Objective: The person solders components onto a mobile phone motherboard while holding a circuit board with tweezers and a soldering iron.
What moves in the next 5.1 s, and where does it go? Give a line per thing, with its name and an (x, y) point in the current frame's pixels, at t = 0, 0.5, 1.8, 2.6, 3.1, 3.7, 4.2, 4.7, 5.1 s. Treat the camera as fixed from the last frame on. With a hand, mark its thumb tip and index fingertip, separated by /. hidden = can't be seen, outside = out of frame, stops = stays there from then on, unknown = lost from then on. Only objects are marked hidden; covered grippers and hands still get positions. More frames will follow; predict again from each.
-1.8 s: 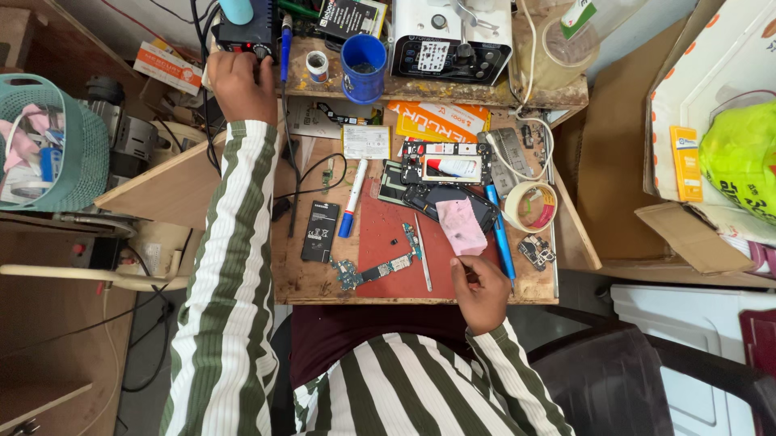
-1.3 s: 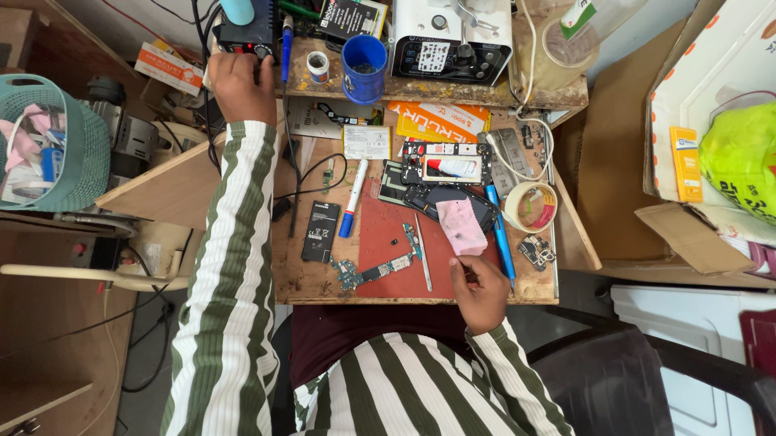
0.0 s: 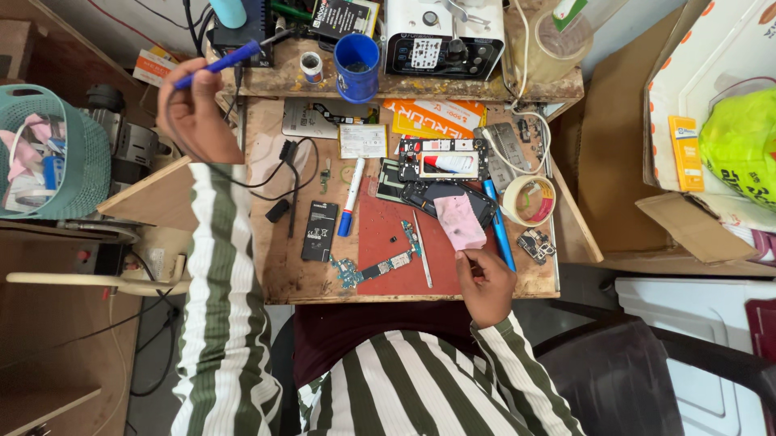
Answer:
blue soldering iron: (230, 59) (211, 61) (279, 49) (225, 66) (235, 81) (404, 239) (427, 265) (389, 286) (352, 258)
left hand: (201, 67)/(200, 63) (155, 63)/(177, 61) (273, 31)/(269, 43) (171, 58)/(193, 56) (180, 66)/(204, 66) (388, 273)/(406, 254) (363, 273)/(382, 246) (379, 287)/(402, 272) (363, 257)/(371, 248)
right hand: (459, 255)/(462, 254) (459, 256)/(462, 255) (463, 255)/(465, 256) (458, 256)/(461, 255) (457, 257)/(460, 256) (419, 262)/(417, 238) (432, 260)/(433, 249) (394, 294)/(391, 283) (438, 280)/(428, 270)

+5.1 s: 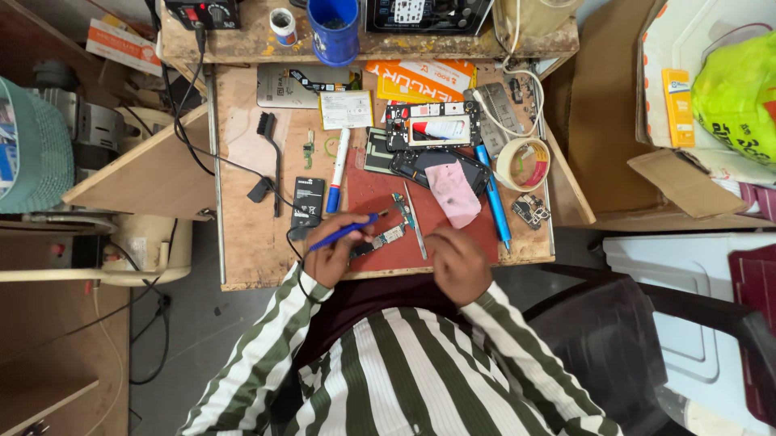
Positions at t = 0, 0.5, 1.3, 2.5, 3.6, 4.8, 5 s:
metal tweezers: (416, 222) (416, 222) (433, 212) (449, 227) (433, 241) stops
left hand: (358, 228)/(365, 219) (356, 216)/(363, 207) (359, 217)/(366, 210) (360, 220)/(368, 214) (363, 221)/(372, 215) (375, 227)/(380, 217) (377, 227)/(379, 217)
right hand: (437, 247)/(427, 238) (432, 250)/(419, 243) (441, 238)/(448, 234) (442, 236)/(445, 227) (426, 245)/(423, 238) stops

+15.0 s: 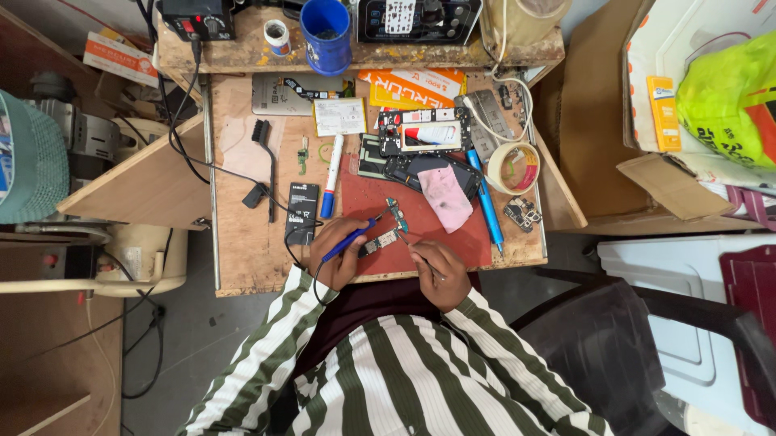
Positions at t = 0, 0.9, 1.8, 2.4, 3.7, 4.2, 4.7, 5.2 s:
blue soldering iron: (352, 237) (350, 236) (321, 228) (314, 225) (303, 222) (290, 219) (304, 219) (308, 222)
green phone motherboard: (377, 242) (377, 242) (377, 242) (377, 241) (403, 225) stops
left hand: (366, 235)/(364, 223) (364, 235)/(362, 225) (335, 226)/(343, 223) (326, 221)/(336, 218) (314, 217)/(322, 216) (300, 214)/(308, 218) (313, 214)/(321, 221) (319, 218)/(326, 222)
right hand: (416, 254)/(413, 246) (416, 253)/(414, 245) (415, 253)/(413, 243) (405, 262)/(404, 255) (426, 248)/(424, 240) (427, 245)/(428, 238) (415, 254)/(414, 246) (414, 254)/(410, 248)

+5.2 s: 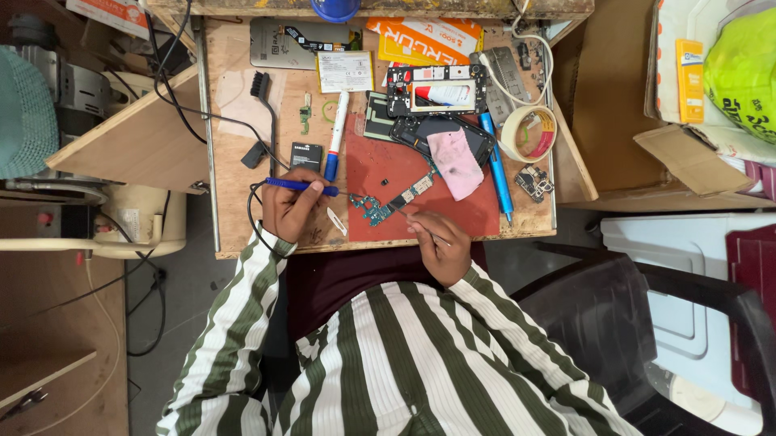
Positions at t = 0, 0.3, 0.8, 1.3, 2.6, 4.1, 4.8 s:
blue soldering iron: (306, 187) (307, 187) (294, 184) (299, 183) (355, 191) (363, 195) (362, 197)
metal tweezers: (426, 228) (430, 225) (450, 215) (444, 219) (451, 211) stops
green phone motherboard: (411, 191) (411, 191) (411, 195) (404, 200) (388, 210) stops
left hand: (317, 183)/(325, 187) (319, 183)/(326, 188) (303, 177)/(312, 181) (310, 177)/(318, 181) (365, 195)/(370, 181) (372, 202)/(377, 186) (371, 203)/(376, 187)
right hand: (417, 224)/(414, 217) (423, 220)/(419, 213) (444, 208)/(444, 203) (439, 211)/(439, 207) (447, 204)/(446, 202) stops

